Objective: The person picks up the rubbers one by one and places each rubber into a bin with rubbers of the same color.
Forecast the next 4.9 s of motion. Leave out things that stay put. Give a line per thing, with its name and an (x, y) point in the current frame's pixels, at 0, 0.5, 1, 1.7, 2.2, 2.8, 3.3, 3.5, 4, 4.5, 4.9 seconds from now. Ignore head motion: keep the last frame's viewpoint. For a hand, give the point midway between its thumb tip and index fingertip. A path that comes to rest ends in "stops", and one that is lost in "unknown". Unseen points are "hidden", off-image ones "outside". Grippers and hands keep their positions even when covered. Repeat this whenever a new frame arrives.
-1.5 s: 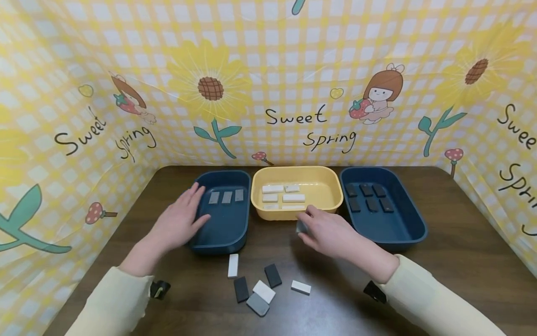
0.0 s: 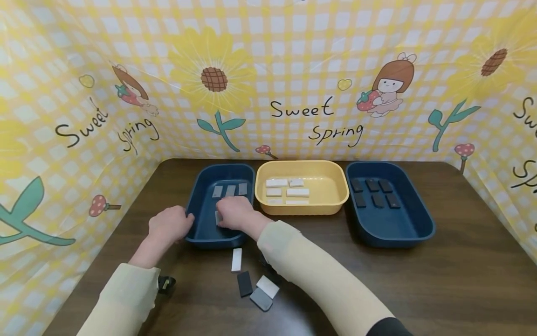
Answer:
right hand: (212, 219) (206, 213) (204, 212) (208, 205) (232, 206) (268, 215) (288, 273) (293, 280) (296, 280) (294, 276) (296, 275)

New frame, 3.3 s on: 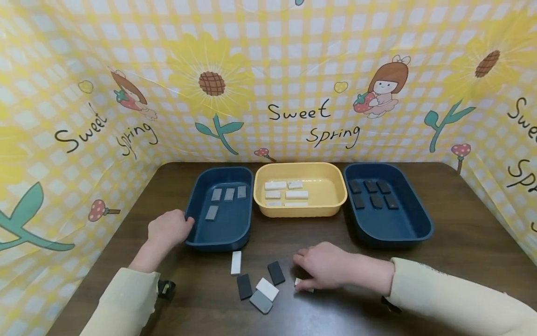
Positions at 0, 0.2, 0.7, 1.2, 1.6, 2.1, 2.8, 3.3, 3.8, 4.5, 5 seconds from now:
narrow white rubber: (303, 285) (302, 284) (301, 284) (299, 284) (302, 283) (313, 227) (321, 196) hidden hidden hidden hidden
left hand: (180, 225) (181, 225) (181, 225) (181, 225) (180, 223) (218, 198) (253, 208) (253, 209) unknown
right hand: (288, 275) (293, 282) (295, 282) (293, 278) (295, 276) (305, 228) (314, 196) (316, 199) (315, 202) (304, 193) (294, 211)

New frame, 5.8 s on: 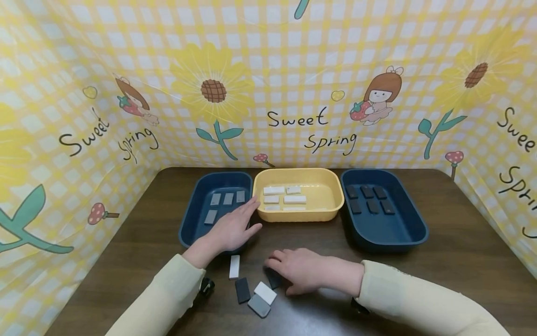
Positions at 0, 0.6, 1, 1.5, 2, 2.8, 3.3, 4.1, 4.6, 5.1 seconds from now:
black rubber: (274, 277) (271, 278) (277, 277) (310, 259) (350, 217) (365, 221) (362, 224) hidden hidden hidden
right hand: (265, 277) (263, 277) (268, 276) (297, 258) (335, 217) (353, 221) (350, 224) (341, 210) (325, 212) (326, 217)

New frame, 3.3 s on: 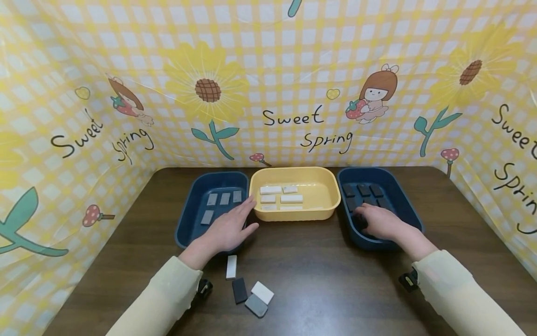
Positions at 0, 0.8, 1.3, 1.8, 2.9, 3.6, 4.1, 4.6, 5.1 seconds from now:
wide white rubber: (263, 292) (263, 292) (263, 292) (263, 292) (265, 291) (272, 277) (289, 202) (314, 189) (319, 198)
right hand: (347, 222) (337, 209) (322, 211) (322, 216) unknown

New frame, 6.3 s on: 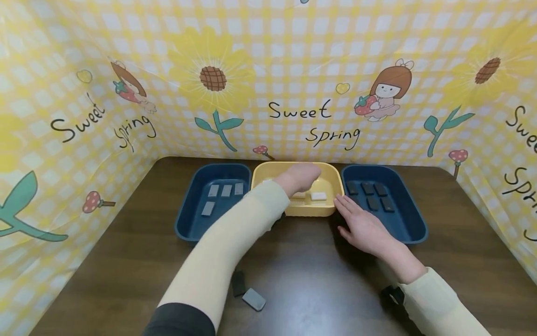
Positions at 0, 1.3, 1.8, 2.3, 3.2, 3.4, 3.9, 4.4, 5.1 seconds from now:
long white rubber: hidden (233, 257) (233, 257) (238, 260) (247, 266) (255, 249) (274, 208) (294, 178) (320, 174)
left hand: (301, 181) (220, 245) (224, 264) (226, 264) (239, 262) (248, 248) (268, 209) (285, 180) (308, 173)

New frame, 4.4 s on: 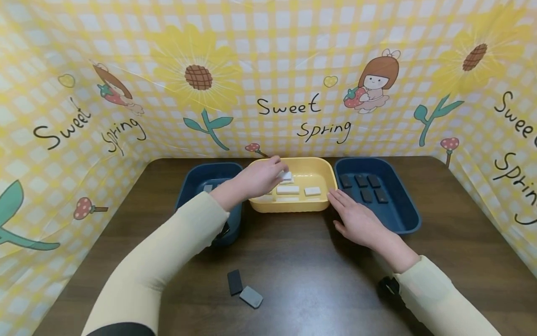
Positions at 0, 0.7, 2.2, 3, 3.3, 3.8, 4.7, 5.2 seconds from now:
long white rubber: (285, 175) (312, 170) (312, 181) stops
left hand: (277, 177) (300, 169) (299, 175) (272, 182) (254, 190) (227, 236) (231, 285) (230, 284)

